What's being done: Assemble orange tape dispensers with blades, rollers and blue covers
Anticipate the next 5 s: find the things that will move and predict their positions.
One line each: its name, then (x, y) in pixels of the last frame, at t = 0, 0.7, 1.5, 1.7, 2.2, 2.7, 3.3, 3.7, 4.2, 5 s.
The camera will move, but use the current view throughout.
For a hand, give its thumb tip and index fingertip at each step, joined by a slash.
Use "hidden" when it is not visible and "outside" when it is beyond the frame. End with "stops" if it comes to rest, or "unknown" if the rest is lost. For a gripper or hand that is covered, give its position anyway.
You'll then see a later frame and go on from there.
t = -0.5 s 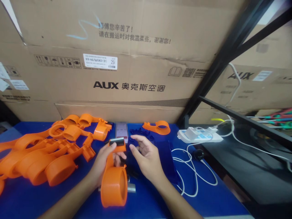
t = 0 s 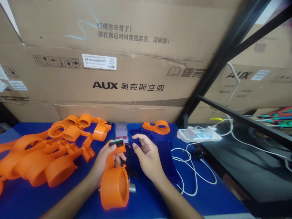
orange tape dispenser body: (115, 180) (116, 183) (114, 181) (113, 181) (113, 182) (111, 186) (114, 182) (112, 173) (110, 170) (117, 177)
small blue end cap: (140, 147) (130, 142) (122, 146) (122, 146) (121, 143) (124, 154) (120, 153) (112, 144) (108, 140) (115, 146)
blue plastic cover: hidden hidden hidden hidden hidden hidden hidden hidden (150, 151) (136, 156)
left hand: (118, 143)/(121, 148) (122, 149)/(120, 144) (119, 147)/(118, 141) (119, 147)/(118, 141) (118, 147)/(117, 138) (126, 161)/(117, 135) (126, 154)/(127, 142) (113, 140)/(120, 136) (109, 138)/(118, 135) (118, 145)/(122, 136)
right hand: (134, 142)/(133, 137) (132, 143)/(129, 135) (126, 151)/(122, 142) (126, 152)/(121, 141) (127, 154)/(119, 142) (128, 149)/(125, 134) (123, 151)/(128, 147) (141, 140)/(141, 134) (143, 143)/(144, 136) (133, 147)/(134, 141)

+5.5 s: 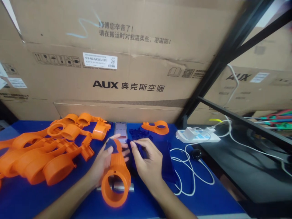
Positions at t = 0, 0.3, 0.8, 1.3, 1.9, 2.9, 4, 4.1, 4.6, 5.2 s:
orange tape dispenser body: (116, 173) (115, 170) (118, 162) (124, 157) (116, 147) (119, 140) (127, 145) (127, 146) (107, 174) (77, 177)
orange tape dispenser body: (62, 166) (62, 166) (62, 166) (62, 166) (62, 166) (62, 166) (62, 166) (62, 166) (61, 163) (60, 152)
small blue end cap: (110, 145) (106, 142) (105, 139) (110, 147) hidden hidden hidden hidden hidden hidden
blue plastic cover: (136, 153) (130, 150) (132, 150) (129, 147) (128, 150) (127, 152) (124, 133) (124, 134) hidden hidden
left hand: (115, 144)/(118, 133) (110, 141)/(115, 131) (108, 139)/(111, 129) (114, 147)/(112, 133) (110, 153)/(107, 130) (115, 149)/(109, 135) (117, 149)/(115, 131) (111, 159)/(109, 137) (74, 165)/(81, 151) (73, 149)/(67, 131)
right hand: (135, 143)/(133, 144) (127, 152)/(124, 140) (129, 153)/(126, 138) (127, 151)/(126, 139) (123, 160)/(127, 138) (125, 158)/(129, 138) (133, 140)/(129, 132) (136, 137)/(128, 136) (118, 156)/(109, 157) (82, 166)/(81, 167)

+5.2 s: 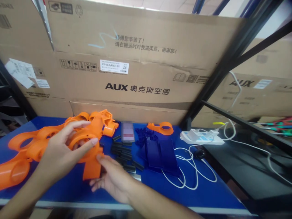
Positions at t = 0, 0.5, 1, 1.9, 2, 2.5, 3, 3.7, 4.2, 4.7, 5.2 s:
orange tape dispenser body: (93, 164) (89, 159) (86, 154) stops
orange tape dispenser body: (87, 138) (115, 137) (132, 135) (120, 135) (120, 136) (117, 138) (121, 144) (123, 152) (130, 153) stops
thin metal blade: hidden hidden hidden hidden hidden (132, 168) (139, 130) stops
left hand: (94, 138)/(88, 124) (117, 140)/(114, 128) (132, 133)/(132, 124) (115, 126)/(119, 126) (115, 126)/(119, 128) (116, 126)/(117, 132) (121, 130)/(120, 135) (126, 134)/(125, 134) (127, 135)/(125, 132) (127, 134)/(125, 132) (127, 133)/(125, 132)
right hand: (99, 155)/(96, 157) (133, 138)/(131, 131) (144, 121)/(139, 123) (135, 177)/(137, 180) (136, 175)/(136, 178) (137, 165)/(136, 165) (140, 130)/(142, 133) (142, 129)/(141, 131) (143, 129)/(143, 131) (143, 129)/(143, 131) (141, 130)/(140, 132)

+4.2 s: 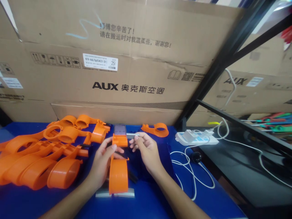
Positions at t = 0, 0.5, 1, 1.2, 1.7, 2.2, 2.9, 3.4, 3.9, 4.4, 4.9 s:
orange tape dispenser body: (118, 168) (117, 168) (116, 168) (115, 167) (116, 166) (116, 167) (101, 163) (101, 162) (105, 163) (118, 176) (116, 178)
thin metal blade: (132, 134) (132, 134) (130, 135) (131, 135) (130, 133) (125, 134) (112, 131) (111, 131) (112, 132) hidden hidden
glossy black roller: hidden hidden hidden hidden hidden hidden hidden (124, 161) (125, 146) (124, 142) (114, 144)
left hand: (117, 144)/(115, 138) (116, 142)/(115, 138) (116, 141)/(115, 139) (115, 140)/(115, 139) (115, 140)/(113, 138) (115, 141)/(115, 137) (103, 134)/(105, 148) (103, 135)/(104, 148) (106, 137)/(107, 149) (119, 148)/(118, 140) (116, 145)/(116, 149)
right hand: (135, 135)/(135, 136) (135, 135)/(135, 136) (133, 136)/(132, 138) (136, 135)/(135, 134) (139, 135)/(136, 133) (135, 138)/(133, 136) (124, 151)/(120, 148) (122, 169)/(122, 165) (128, 150)/(128, 150) (129, 145)/(127, 139) (126, 154)/(120, 137)

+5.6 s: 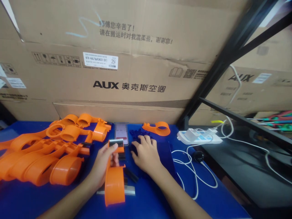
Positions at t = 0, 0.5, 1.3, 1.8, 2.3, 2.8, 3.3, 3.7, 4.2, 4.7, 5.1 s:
orange tape dispenser body: (115, 178) (114, 178) (114, 178) (116, 180) (117, 178) (117, 178) (118, 177) (119, 177) (119, 186) (116, 182) (115, 174)
glossy black roller: (116, 143) (116, 142) (115, 141) (116, 142) (113, 143) (112, 143) (112, 143) (112, 143) (108, 144) stops
small blue end cap: hidden (135, 140) (126, 140) (128, 139) (124, 143) (121, 143) (120, 143) (121, 144) (127, 153) (121, 150) (113, 144)
left hand: (118, 143)/(115, 153) (118, 143)/(115, 152) (116, 141)/(117, 153) (117, 143)/(119, 151) (120, 145)/(118, 149) (118, 145)/(116, 150) (118, 145)/(115, 149) (121, 149)/(117, 147) (127, 160)/(120, 137) (126, 153)/(128, 145) (114, 142)/(124, 142)
right hand: (133, 149)/(133, 144) (134, 142)/(133, 141) (129, 146)/(125, 143) (130, 143)/(133, 133) (126, 147)/(125, 143) (125, 148)/(121, 143) (127, 150)/(120, 144) (127, 150)/(120, 145) (128, 145)/(122, 140) (124, 147)/(126, 143) (141, 142)/(139, 137)

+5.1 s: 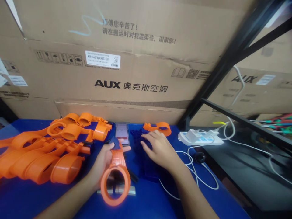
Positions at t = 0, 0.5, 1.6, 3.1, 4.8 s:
orange tape dispenser body: (116, 173) (121, 177) (119, 184) (126, 158) (130, 157)
glossy black roller: (110, 143) (110, 143) (111, 143) hidden (126, 126)
small blue end cap: (115, 144) (119, 145) (116, 151) (114, 151) hidden
blue plastic cover: hidden (149, 152) (132, 153) (134, 149) (130, 143)
left hand: (116, 142)/(125, 142) (118, 143)/(126, 144) (116, 150)/(126, 148) (116, 151)/(115, 133) (123, 161)/(121, 131)
right hand: (142, 142)/(141, 137) (146, 150)/(142, 141) (134, 143)/(130, 133) (130, 156)/(127, 138) (136, 138)/(131, 154)

